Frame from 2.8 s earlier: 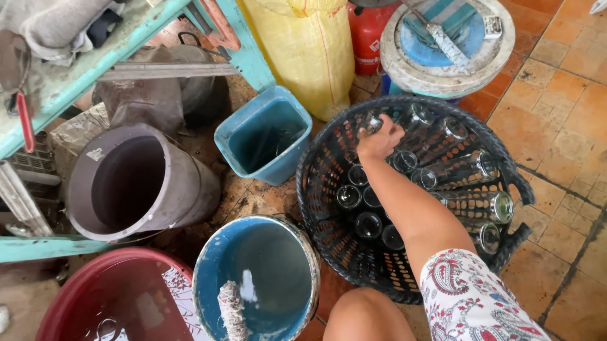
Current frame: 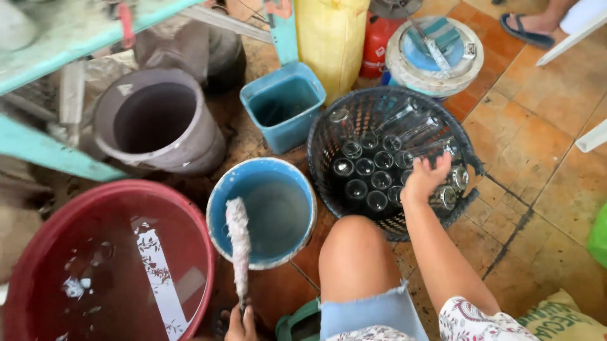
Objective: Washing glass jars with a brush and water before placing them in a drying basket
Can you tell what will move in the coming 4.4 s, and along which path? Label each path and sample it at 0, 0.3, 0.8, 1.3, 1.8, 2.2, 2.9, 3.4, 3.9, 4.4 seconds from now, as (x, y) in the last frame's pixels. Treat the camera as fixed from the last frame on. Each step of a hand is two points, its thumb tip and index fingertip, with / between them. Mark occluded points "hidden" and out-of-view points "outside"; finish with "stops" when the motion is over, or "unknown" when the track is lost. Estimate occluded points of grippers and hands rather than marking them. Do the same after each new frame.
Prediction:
cloth-wrapped bottle brush: (239, 248) (253, 241) (210, 224) (99, 218) (121, 220) (138, 222) (166, 212) (185, 226) (188, 222) (158, 226)
clear glass jar with label residue: hidden hidden hidden hidden hidden (156, 213) (173, 207) (196, 208) (200, 199) (165, 187)
left hand: (249, 309)/(248, 302) (255, 299)/(254, 294) (218, 289)/(218, 272) (85, 244)/(92, 241) (125, 211)/(128, 208) (109, 234)/(116, 240) (158, 233)/(142, 210) (161, 259)/(163, 265) (167, 260)/(166, 264) (131, 278)/(131, 278)
right hand: (418, 161)/(448, 154) (314, 170)/(334, 148) (301, 204)/(313, 189) (296, 196)/(304, 181) (285, 193)/(294, 183) (285, 198)/(292, 186) (277, 201)/(284, 189) (272, 203)/(279, 192) (232, 200)/(243, 182) (147, 173)/(177, 148)

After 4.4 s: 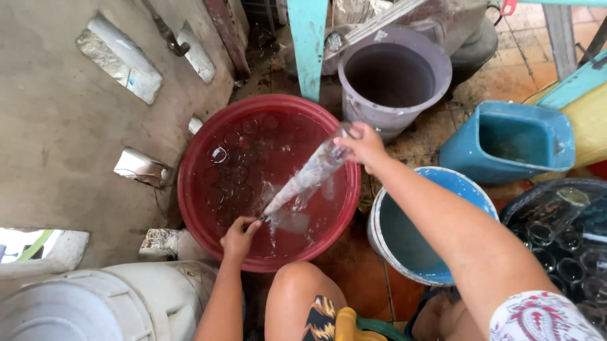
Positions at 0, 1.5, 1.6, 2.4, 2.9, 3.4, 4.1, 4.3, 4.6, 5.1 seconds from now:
cloth-wrapped bottle brush: (296, 185) (348, 212) (352, 210) (297, 200) (294, 196) (408, 241) (428, 259) (419, 247) (421, 249) (406, 245)
clear glass jar with label residue: (328, 155) (390, 186) (399, 184) (339, 194) (394, 204) (442, 225) (443, 221) (446, 222) (448, 222) (460, 215)
left hand: (260, 221)/(255, 219) (331, 251)/(344, 243) (336, 254)/(349, 241) (303, 257)/(309, 240) (318, 250)/(313, 234) (365, 301)/(372, 269) (367, 307)/(391, 280) (367, 298)/(385, 269) (367, 301)/(385, 273) (364, 304)/(368, 272)
right hand: (332, 138)/(355, 124) (382, 207)/(410, 169) (392, 203)/(430, 169) (341, 208)/(343, 208) (428, 203)/(380, 202) (471, 209)/(438, 210) (473, 210)/(431, 206) (470, 208)/(441, 208) (475, 208)/(442, 207) (447, 223)/(450, 214)

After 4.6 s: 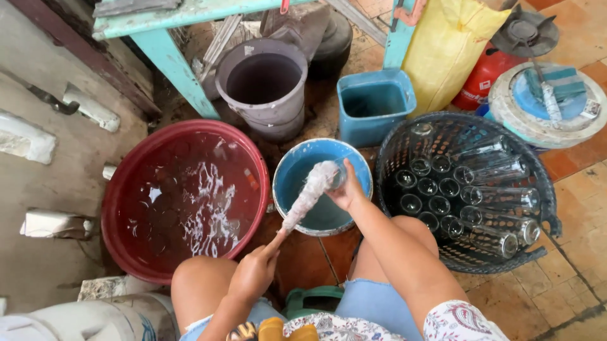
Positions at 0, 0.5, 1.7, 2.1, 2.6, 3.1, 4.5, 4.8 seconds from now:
cloth-wrapped bottle brush: (305, 201) (294, 201) (314, 193) (316, 205) (309, 201) (315, 206) (325, 201) (313, 177)
clear glass jar with label residue: (334, 176) (334, 166) (342, 162) (349, 158) (347, 155) (350, 151) (350, 161) (336, 163)
left hand: (274, 255)/(284, 229) (271, 258)/(272, 233) (285, 247)/(293, 220) (286, 262)/(292, 235) (290, 258)/(290, 232) (283, 269)/(289, 242) (290, 258)/(302, 231) (289, 234)/(295, 208)
right hand: (345, 158)/(329, 166) (321, 175)/(331, 169) (348, 155)/(338, 164) (354, 154)/(343, 157) (342, 160)/(343, 152) (352, 158)/(341, 152) (357, 159)/(347, 165) (347, 163)/(335, 165)

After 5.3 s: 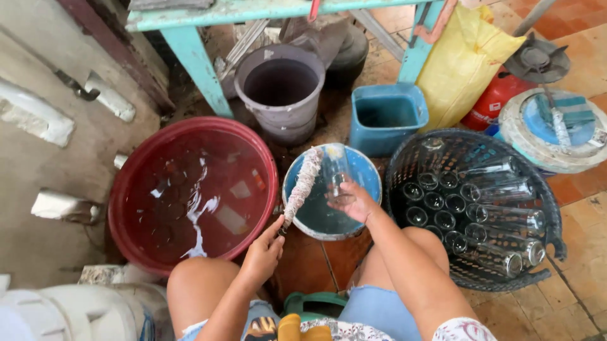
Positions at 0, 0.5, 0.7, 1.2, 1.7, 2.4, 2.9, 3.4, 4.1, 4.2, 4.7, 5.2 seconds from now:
cloth-wrapped bottle brush: (300, 189) (213, 193) (185, 200) (272, 196) (325, 202) (337, 206) (336, 202) (327, 189) (320, 198) (321, 187) (335, 195) (337, 205)
clear glass jar with label residue: (337, 174) (270, 179) (254, 178) (317, 174) (359, 172) (359, 172) (362, 164) (355, 169) (371, 165) (367, 167) (354, 183) (360, 171)
left hand: (280, 238)/(281, 215) (207, 245)/(208, 221) (182, 263)/(180, 236) (250, 239)/(257, 220) (307, 226)/(310, 223) (297, 252)/(315, 227) (296, 249)/(311, 225) (294, 232)/(306, 212) (297, 224)/(302, 212) (290, 227)/(297, 206) (296, 236)/(313, 213) (296, 251)/(311, 228)
right hand: (341, 184)/(336, 176) (276, 193)/(281, 168) (256, 192)/(261, 167) (325, 190)/(314, 169) (374, 167)/(359, 172) (367, 169)/(357, 171) (373, 166)/(357, 160) (368, 169)/(353, 170) (387, 164)/(363, 163) (379, 163)/(362, 164) (363, 169)/(346, 179) (377, 165)/(362, 164)

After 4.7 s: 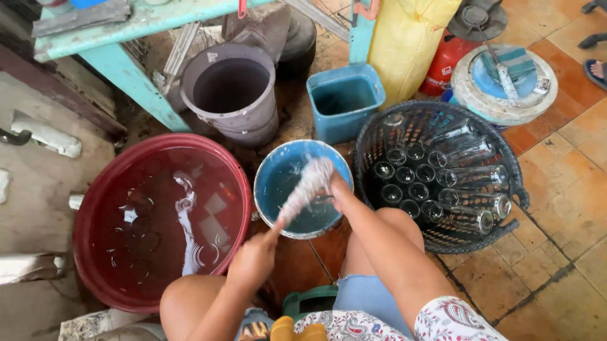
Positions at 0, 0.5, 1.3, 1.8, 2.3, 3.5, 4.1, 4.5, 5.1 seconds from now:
cloth-wrapped bottle brush: (301, 195) (305, 204) (276, 181) (298, 195) (302, 202) (283, 179) (299, 199) (291, 186) (296, 211)
clear glass jar with label residue: (321, 176) (325, 163) (318, 162) (323, 162) (329, 158) (316, 174) (324, 162) (321, 167) (325, 162)
left hand: (269, 246)/(282, 217) (272, 260)/(283, 233) (267, 209)/(271, 192) (274, 246)/(281, 221) (276, 256)/(285, 229) (267, 231)/(269, 206) (271, 256)/(278, 230) (269, 243)/(273, 217) (268, 268)/(273, 242)
right hand: (326, 161)/(312, 174) (339, 155)/(326, 155) (330, 159)/(312, 161) (328, 158)/(316, 173) (336, 157)/(320, 163) (321, 167)/(305, 162) (334, 156)/(314, 155) (332, 158)/(315, 167) (334, 156)/(319, 154)

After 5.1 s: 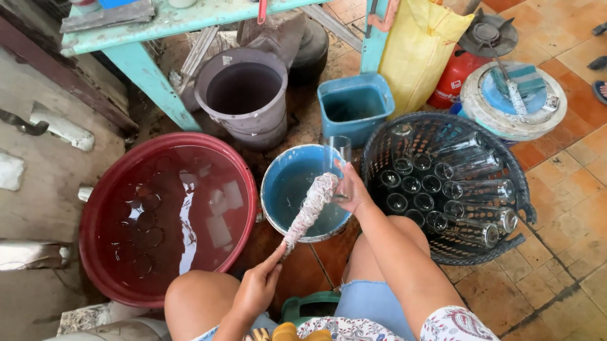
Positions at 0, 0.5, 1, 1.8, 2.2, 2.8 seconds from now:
cloth-wrapped bottle brush: (307, 214) (310, 213) (310, 214) (296, 204) (300, 198) (271, 189)
clear glass jar with label residue: (338, 168) (332, 168) (331, 170) (334, 173) (334, 174) (314, 198)
left hand: (278, 268)/(283, 243) (277, 265)/(286, 242) (277, 263)/(285, 240) (288, 223)/(291, 216) (277, 249)/(280, 226) (258, 231)/(258, 213)
right hand: (347, 162)/(332, 160) (343, 167)/(330, 160) (344, 169)/(329, 160) (349, 166)/(326, 161) (345, 166)/(329, 167) (316, 213)/(325, 180)

